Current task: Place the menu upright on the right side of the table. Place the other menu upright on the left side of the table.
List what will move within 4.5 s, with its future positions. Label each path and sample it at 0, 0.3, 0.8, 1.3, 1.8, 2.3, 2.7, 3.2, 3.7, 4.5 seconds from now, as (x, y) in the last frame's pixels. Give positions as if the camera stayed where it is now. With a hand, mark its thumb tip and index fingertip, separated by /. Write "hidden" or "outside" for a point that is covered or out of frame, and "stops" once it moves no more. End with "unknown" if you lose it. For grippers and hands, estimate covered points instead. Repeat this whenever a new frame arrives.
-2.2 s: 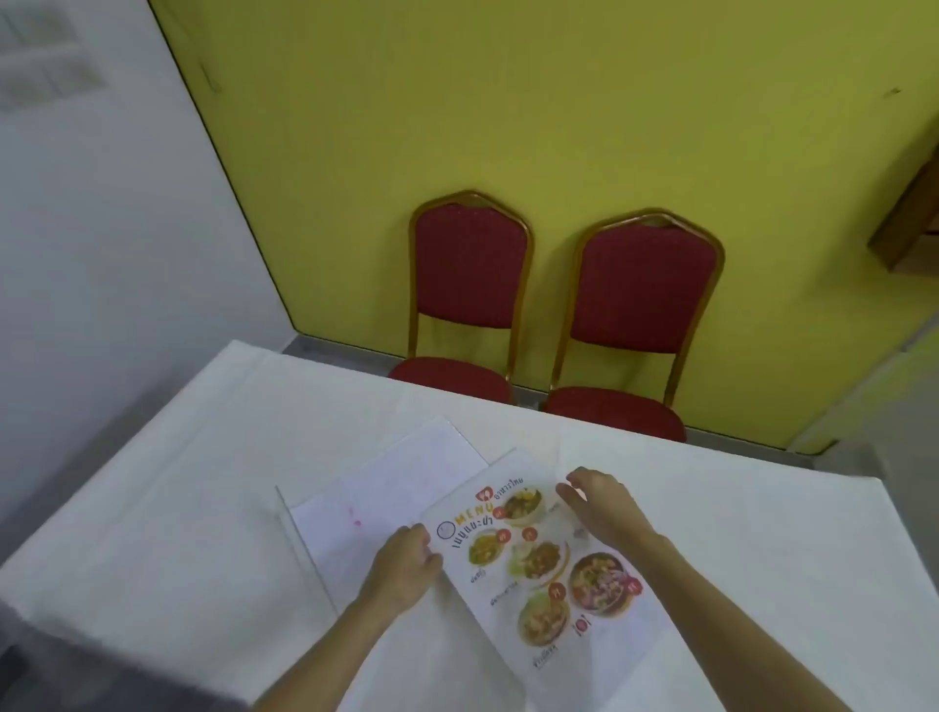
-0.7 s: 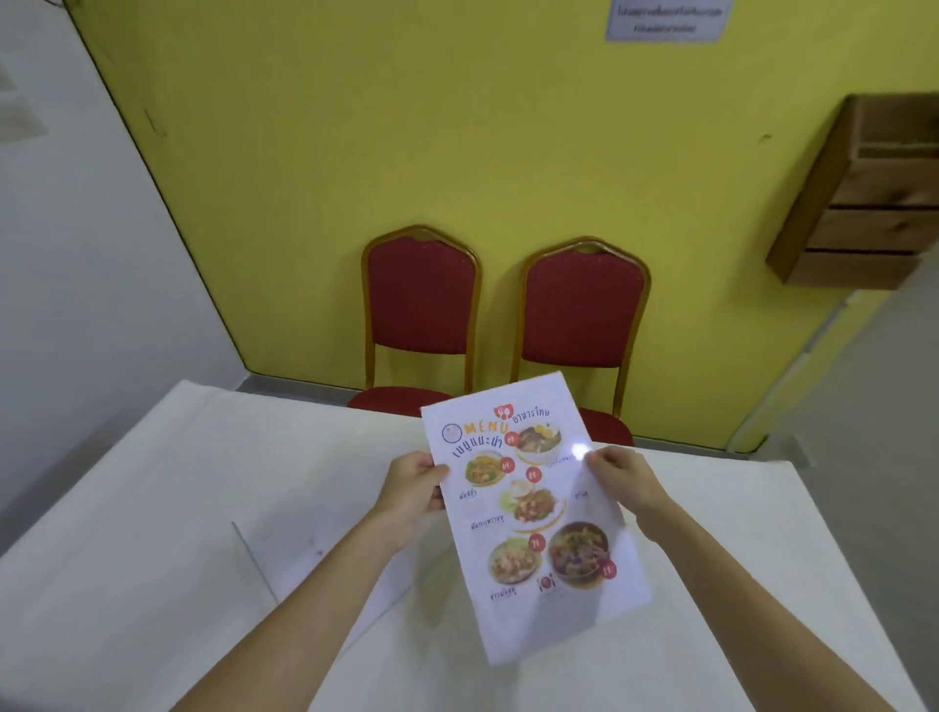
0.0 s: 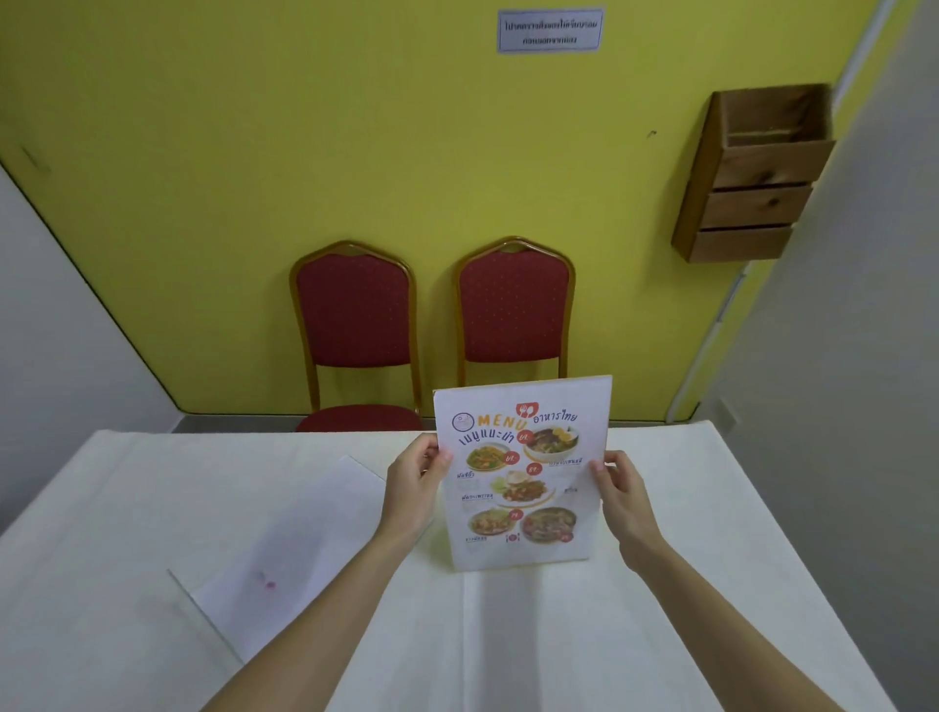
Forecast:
Chinese food menu stand: (301, 555) (301, 555) (301, 555) (301, 555) (301, 555) (301, 555) (310, 563) (293, 539) (288, 501) (258, 529)
left hand: (447, 451)/(452, 458) (452, 458)/(457, 459) (433, 502)/(429, 507) (324, 581)/(320, 572) (244, 574)/(238, 559) (265, 556)/(267, 522) (284, 563)/(276, 516) (288, 563)/(282, 566) (259, 518)/(272, 512) (194, 486)/(223, 482)
right hand: (595, 460)/(588, 470) (600, 467)/(591, 478) (593, 515)/(599, 513) (454, 611)/(475, 596) (334, 605)/(372, 589) (346, 564)/(381, 558) (353, 552)/(382, 555) (373, 525)/(352, 523) (322, 496)/(309, 496) (372, 487)/(376, 488)

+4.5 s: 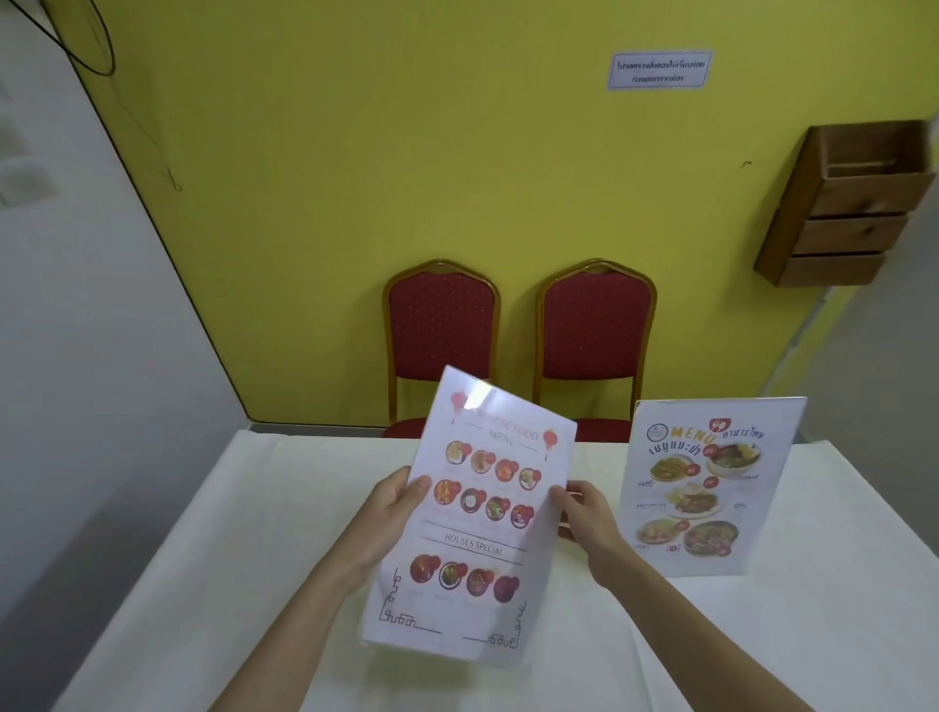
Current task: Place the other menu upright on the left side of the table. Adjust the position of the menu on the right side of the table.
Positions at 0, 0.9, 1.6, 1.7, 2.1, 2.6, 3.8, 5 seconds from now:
Chinese food menu stand: (474, 521) (501, 500) (504, 500) (496, 496) (386, 457) (265, 415) stops
left hand: (430, 477)/(448, 475) (442, 485)/(447, 479) (434, 467)/(437, 471) (424, 463)/(427, 468) (311, 433)/(316, 438) (201, 389)/(204, 396) (196, 419)/(195, 416) (500, 587)/(474, 556)
right hand: (555, 488)/(552, 490) (573, 466)/(570, 466) (574, 475)/(567, 477) (565, 468)/(559, 470) (454, 424)/(450, 429) (330, 393)/(327, 396) (325, 405)/(346, 405) (557, 606)/(583, 581)

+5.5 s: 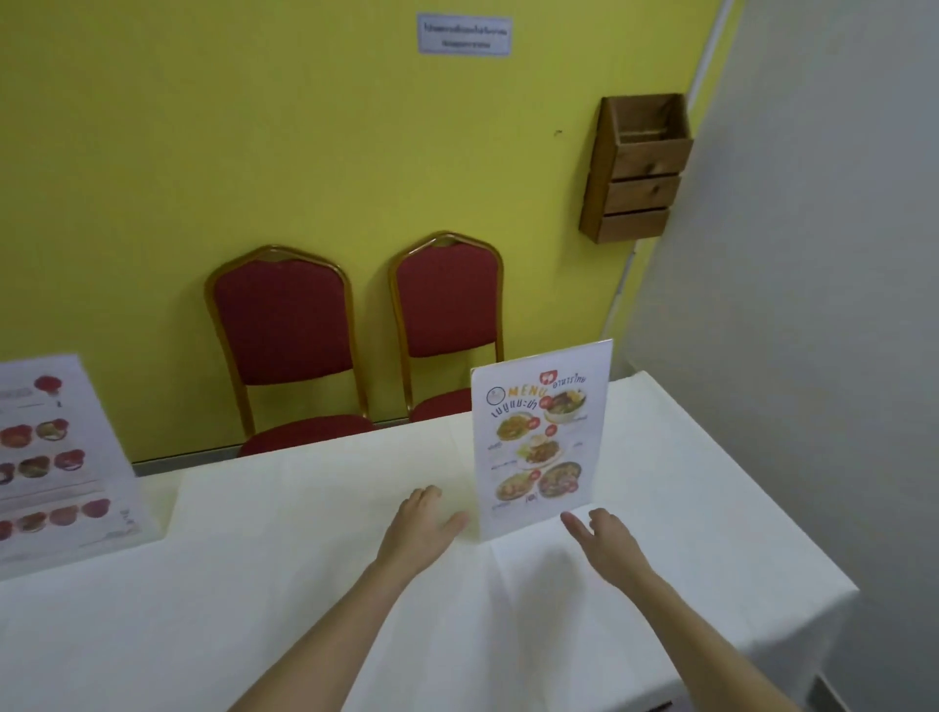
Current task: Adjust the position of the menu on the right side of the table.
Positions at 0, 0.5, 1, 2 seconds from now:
Thai food menu stand: (538, 445) (539, 442) (542, 434) (625, 345)
left hand: (465, 509)/(440, 493) (483, 445)/(476, 437) (485, 427)/(485, 424) (575, 340)/(574, 342)
right hand: (565, 515)/(591, 523) (605, 426)/(619, 425) (592, 399)/(585, 405) (659, 325)/(658, 326)

